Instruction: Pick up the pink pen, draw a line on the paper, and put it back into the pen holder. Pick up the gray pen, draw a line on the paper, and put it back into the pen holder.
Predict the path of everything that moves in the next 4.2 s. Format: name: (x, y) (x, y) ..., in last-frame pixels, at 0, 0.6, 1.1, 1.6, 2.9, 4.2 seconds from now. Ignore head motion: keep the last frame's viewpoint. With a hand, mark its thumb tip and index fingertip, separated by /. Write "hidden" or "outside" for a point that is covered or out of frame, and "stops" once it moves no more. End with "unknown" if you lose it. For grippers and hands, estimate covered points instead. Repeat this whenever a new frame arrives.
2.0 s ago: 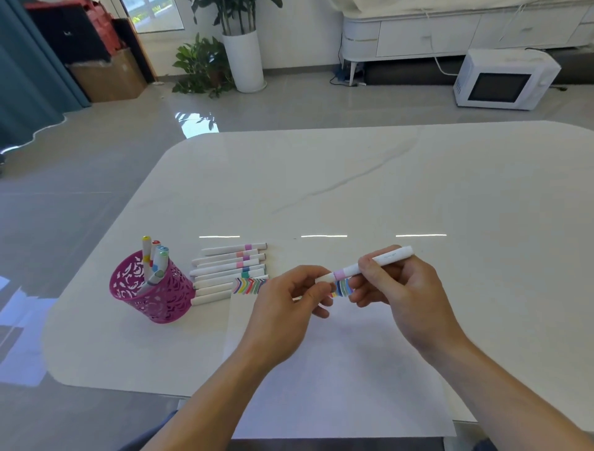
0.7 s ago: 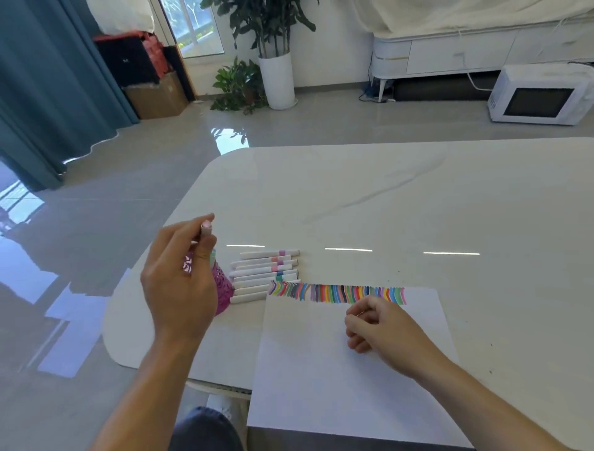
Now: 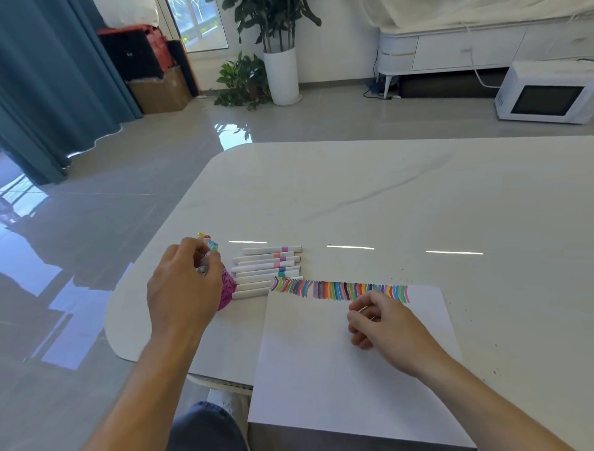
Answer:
white marker with light brown band: (254, 293) (270, 292) (282, 291) (282, 268) (395, 313) (464, 293)
left hand: (212, 250)/(209, 251) (277, 284)/(281, 264) (273, 299)/(277, 290) (276, 269)/(277, 272) (376, 306)/(379, 317) (394, 316)/(398, 310)
right hand: (352, 314)/(351, 314) (366, 315)/(365, 314) (376, 316)/(375, 314) (367, 315)/(367, 315) (388, 313)/(405, 328) (437, 283)/(436, 289)

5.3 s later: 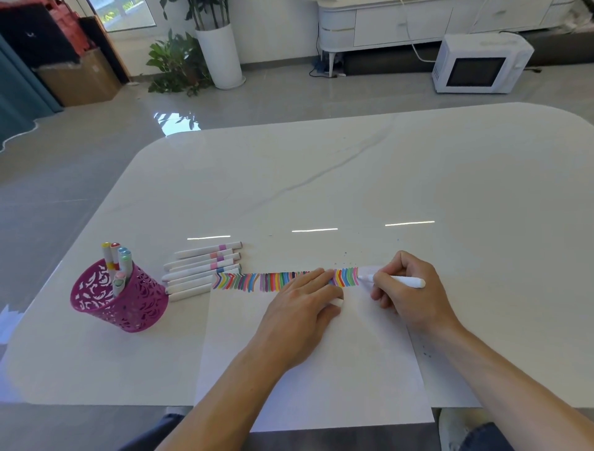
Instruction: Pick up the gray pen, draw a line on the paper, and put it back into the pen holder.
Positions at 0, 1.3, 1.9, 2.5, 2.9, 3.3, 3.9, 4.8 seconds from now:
white marker with light brown band: (394, 281) (377, 257) (354, 274) (351, 272) (346, 275) (320, 265) (98, 249) (98, 283)
left hand: (335, 305)/(341, 297) (314, 278)/(320, 267) (310, 291)/(329, 277) (305, 285)/(321, 284) (301, 284)/(312, 293) (285, 276)/(297, 270) (91, 241)/(95, 213) (104, 263)/(110, 261)
right hand: (377, 279)/(387, 282) (367, 253)/(356, 259) (349, 269)/(345, 281) (347, 269)/(340, 277) (337, 275)/(331, 279) (326, 278)/(318, 284) (304, 309)/(300, 304) (302, 316)/(300, 309)

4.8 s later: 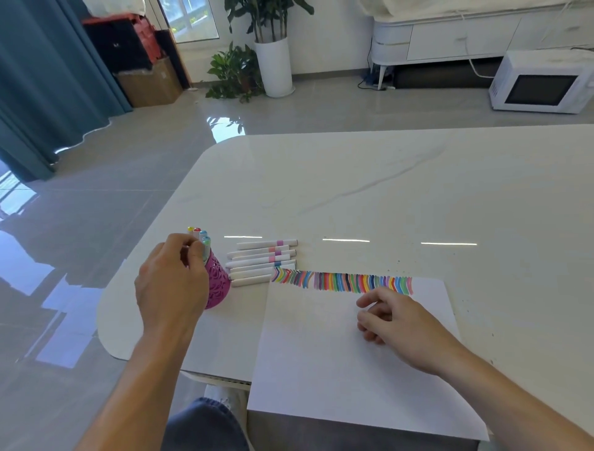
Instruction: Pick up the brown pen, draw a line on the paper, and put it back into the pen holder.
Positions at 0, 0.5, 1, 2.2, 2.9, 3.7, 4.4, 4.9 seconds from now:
white marker with light brown band: (186, 260) (180, 277) stops
white marker with gray band: (254, 280) (254, 280) (278, 277) (364, 264) (429, 291) (431, 303) (436, 282) (449, 291)
left hand: (192, 244)/(196, 243) (239, 240)/(242, 227) (269, 284)/(272, 274) (355, 278)/(365, 250) (409, 278)/(404, 268) (387, 294)/(401, 297) (389, 308)/(392, 300) (387, 311)/(389, 300)
right hand: (358, 314)/(357, 308) (367, 316)/(365, 311) (379, 315)/(378, 310) (357, 304)/(358, 287) (431, 302)/(427, 303) (412, 296)/(454, 326) (442, 284)/(426, 268) (429, 285)/(433, 285)

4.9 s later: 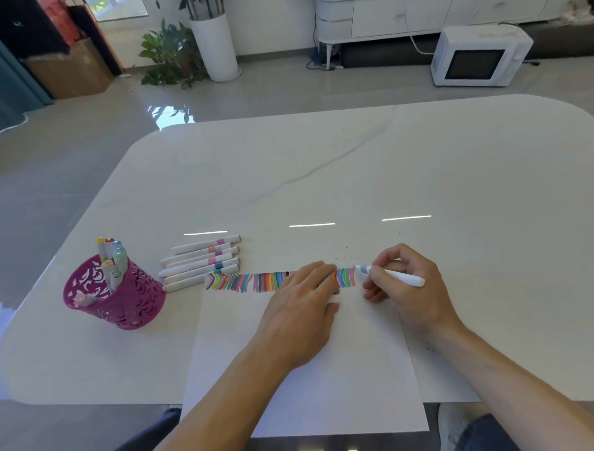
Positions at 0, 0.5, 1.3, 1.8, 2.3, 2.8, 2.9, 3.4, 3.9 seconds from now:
white marker with gray band: (392, 275) (392, 277) (398, 279) (406, 266) (376, 250) (358, 262) (356, 264) (354, 268) (296, 269)
left hand: (334, 302)/(337, 290) (334, 301)/(335, 293) (336, 297)/(341, 273) (333, 294)/(340, 274) (313, 269)/(322, 257) (310, 277)/(328, 276) (309, 277)/(325, 279) (308, 279)/(324, 286) (285, 259)/(288, 254)
right hand: (374, 271)/(377, 270) (375, 273)/(381, 277) (370, 278)/(387, 284) (387, 262)/(392, 267) (368, 244)/(358, 255) (350, 256)/(342, 269) (347, 258)/(340, 270) (344, 264)/(334, 275) (307, 300)/(317, 308)

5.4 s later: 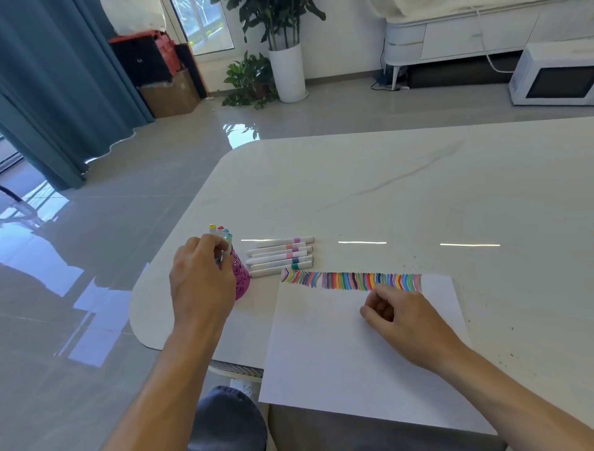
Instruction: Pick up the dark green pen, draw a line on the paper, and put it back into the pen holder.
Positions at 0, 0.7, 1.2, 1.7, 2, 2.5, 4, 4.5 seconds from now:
white marker with dark green band: (280, 270) (286, 269) (290, 268) (300, 245) (320, 235) (383, 268) (451, 273) (468, 280)
left hand: (227, 255)/(226, 246) (279, 275)/(294, 255) (280, 276)/(288, 269) (287, 251)/(296, 244) (313, 239)/(323, 225) (383, 269)/(381, 223) (382, 289)/(387, 288) (420, 294)/(424, 288)
right hand: (363, 309)/(369, 317) (384, 309)/(389, 317) (395, 310)/(400, 319) (396, 309)/(401, 318) (391, 305)/(396, 314) (388, 297)/(384, 273) (453, 273)/(443, 280) (464, 281)/(460, 264)

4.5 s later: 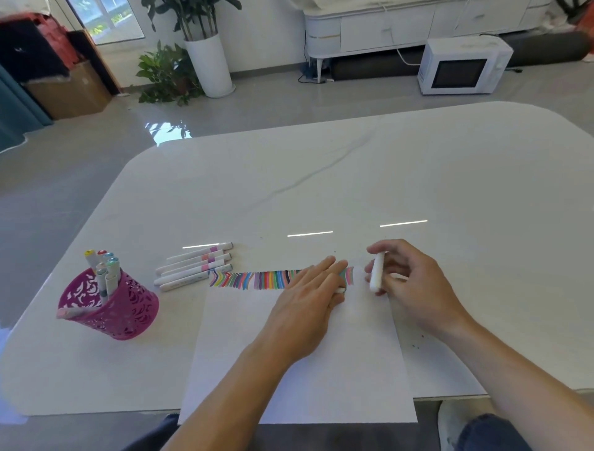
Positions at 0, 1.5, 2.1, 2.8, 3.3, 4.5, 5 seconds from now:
white marker with dark green band: (377, 272) (383, 282) (390, 280) (371, 246) (347, 262) (235, 261) (81, 250)
left hand: (337, 291)/(342, 284) (336, 302)/(339, 294) (338, 301)/(340, 294) (309, 276)/(315, 265) (305, 283)/(319, 283) (229, 250)/(229, 238) (74, 244)/(69, 212)
right hand: (376, 272)/(369, 256) (366, 280)/(377, 283) (369, 280)/(380, 284) (356, 241)/(351, 253) (333, 261)/(334, 273) (318, 267)/(317, 281) (301, 289)/(303, 292)

